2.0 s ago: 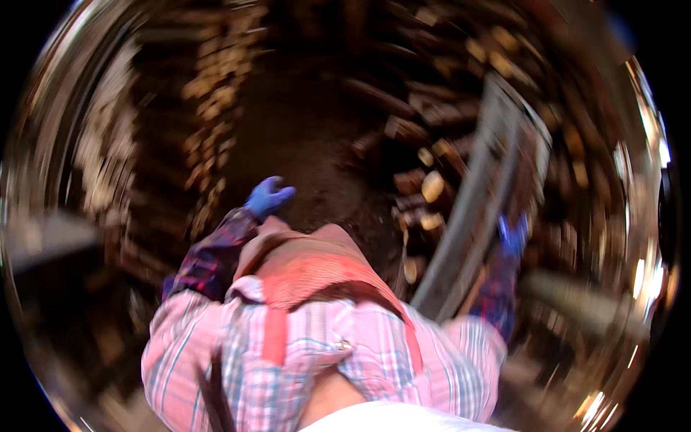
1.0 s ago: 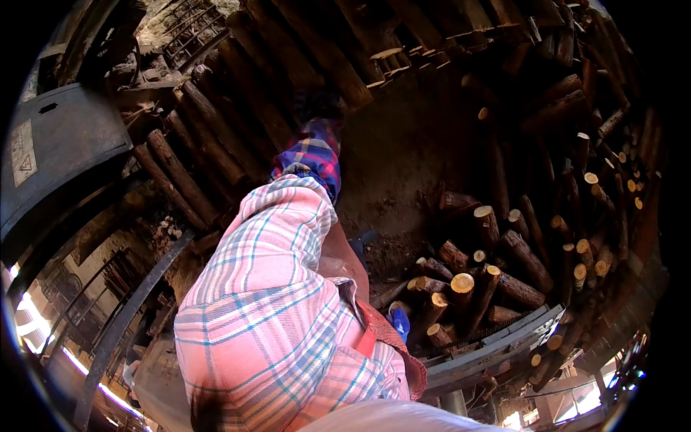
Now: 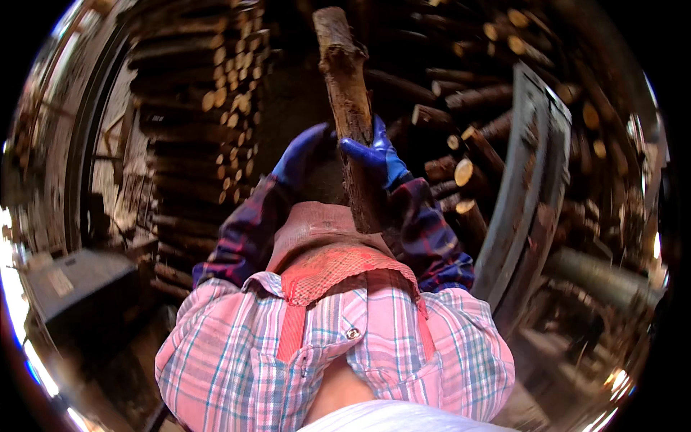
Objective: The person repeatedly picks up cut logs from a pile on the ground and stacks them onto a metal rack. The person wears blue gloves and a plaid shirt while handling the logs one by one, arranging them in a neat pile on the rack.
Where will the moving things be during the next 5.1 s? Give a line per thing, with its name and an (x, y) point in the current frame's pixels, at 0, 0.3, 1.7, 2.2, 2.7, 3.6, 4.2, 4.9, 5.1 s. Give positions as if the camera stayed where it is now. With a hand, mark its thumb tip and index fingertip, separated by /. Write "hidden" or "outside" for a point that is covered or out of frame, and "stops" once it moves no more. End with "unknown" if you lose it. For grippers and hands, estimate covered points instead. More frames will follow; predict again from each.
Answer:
knotted brown log: (349, 117) (471, 169) (516, 173) (516, 173) (516, 173) (516, 173) hidden hidden hidden
smooth brown log: hidden hidden (170, 91) (170, 80) (213, 130) (578, 165) (536, 125) (501, 117) (501, 117)
left hand: (321, 132)/(334, 137) (458, 144)/(466, 152) (209, 88)/(217, 93) (214, 71)/(206, 64) (241, 153)/(259, 148) (545, 181)/(550, 142) (312, 159)/(293, 151) (190, 102)/(194, 109) (199, 98)/(193, 107)
right hand: (349, 146)/(358, 119) (448, 213)/(465, 185) (394, 166)/(403, 157) (373, 198)/(375, 199) (235, 136)/(232, 140) (525, 174)/(546, 166) (541, 191)/(556, 188) (335, 147)/(341, 142) (348, 147)/(358, 144)

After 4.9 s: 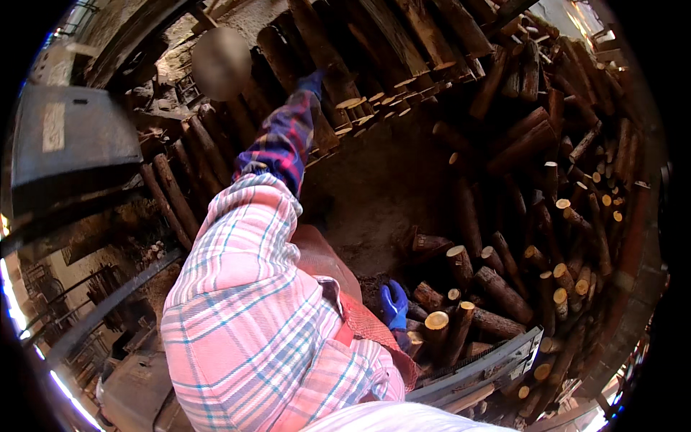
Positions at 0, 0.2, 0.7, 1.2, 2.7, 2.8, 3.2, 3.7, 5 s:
log with branch stubs: (323, 52) (324, 66) (326, 89) (363, 231) (471, 391) (470, 390) (461, 403) stops
thick tan rough log: hidden hidden hidden hidden hidden hidden (436, 29) (438, 12) (503, 168)
left hand: (326, 72)/(321, 77) (335, 73)/(322, 71) (342, 97)/(326, 87) (363, 186)/(376, 201) (431, 304)/(425, 298) (399, 272)/(392, 265) (387, 205)/(386, 201) (452, 19)/(444, 4) (466, 219)/(497, 227)
right hand: (382, 290)/(390, 282) (389, 296)/(396, 292) (352, 163)/(387, 135) (378, 295)/(373, 264) (410, 411)/(415, 410) (434, 416)/(439, 421) (445, 324)/(464, 317) (411, 238)/(432, 225) (480, 165)/(450, 140)

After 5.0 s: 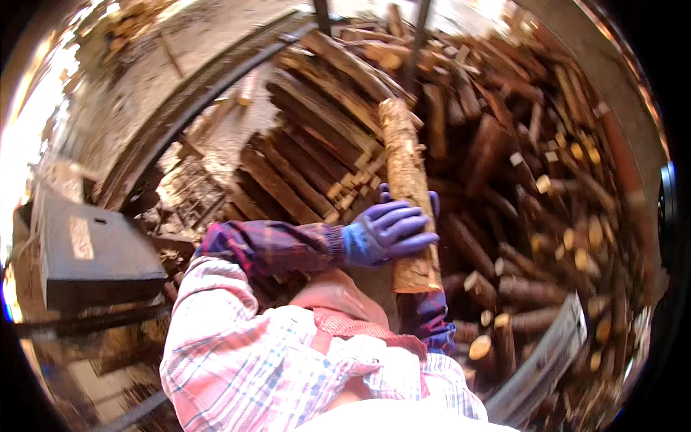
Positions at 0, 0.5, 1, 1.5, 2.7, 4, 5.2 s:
thick tan rough log: (408, 194) (528, 375) (535, 390) (551, 375) hidden hidden hidden
log with peeling bark: (351, 67) (351, 67) (351, 67) (351, 67) (518, 315) hidden outside
orange-brown bark log: (337, 92) (337, 92) (337, 92) (337, 92) (337, 92) (337, 92) (446, 285)
left hand: (415, 246)/(439, 238) (404, 334)/(429, 317) (413, 332)/(427, 310) (378, 267)/(375, 246) (471, 273)/(475, 278) (312, 268)/(310, 271) (455, 273)/(456, 266)
right hand: (427, 203)/(395, 196) (518, 349)/(533, 328) (506, 403)/(527, 398) (427, 197)/(446, 173) (435, 318)/(466, 304) (338, 186)/(353, 158) (412, 308)/(424, 290)

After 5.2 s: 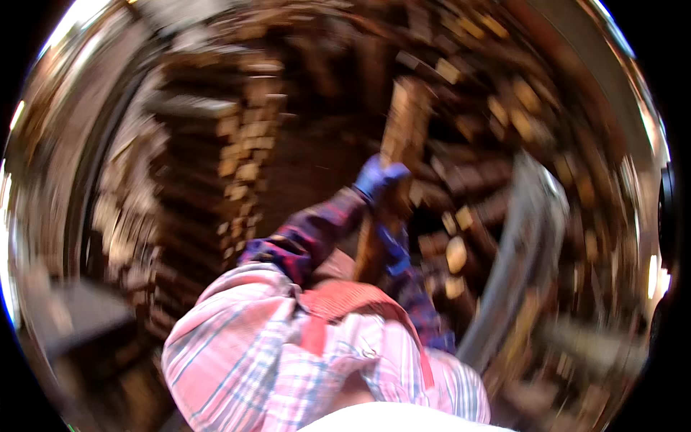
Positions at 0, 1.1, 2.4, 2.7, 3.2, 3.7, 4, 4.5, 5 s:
orange-brown bark log: (393, 173) (526, 254) (526, 254) (526, 254) hidden hidden hidden hidden hidden
slender grey-brown log: (189, 106) (189, 106) (381, 187) (559, 223) (533, 219) (522, 227) stops
thick brown log: (158, 143) (158, 143) (158, 143) (158, 143) (158, 143) (158, 143) (158, 143) (159, 162) (279, 203)
left hand: (404, 165)/(404, 160) (285, 227)/(284, 230) (380, 160)/(391, 170) (489, 228)/(489, 216) (389, 214)/(390, 213) (295, 203)/(300, 208) (210, 245)/(217, 246) (173, 201)/(187, 199) (277, 187)/(285, 190)
right hand: (377, 214)/(383, 195) (414, 189)/(435, 176) (374, 232)/(371, 217) (539, 225)/(549, 213) (515, 244)/(530, 235) (314, 179)/(324, 153) (194, 158)/(187, 131) (189, 186)/(195, 172) (301, 217)/(293, 221)

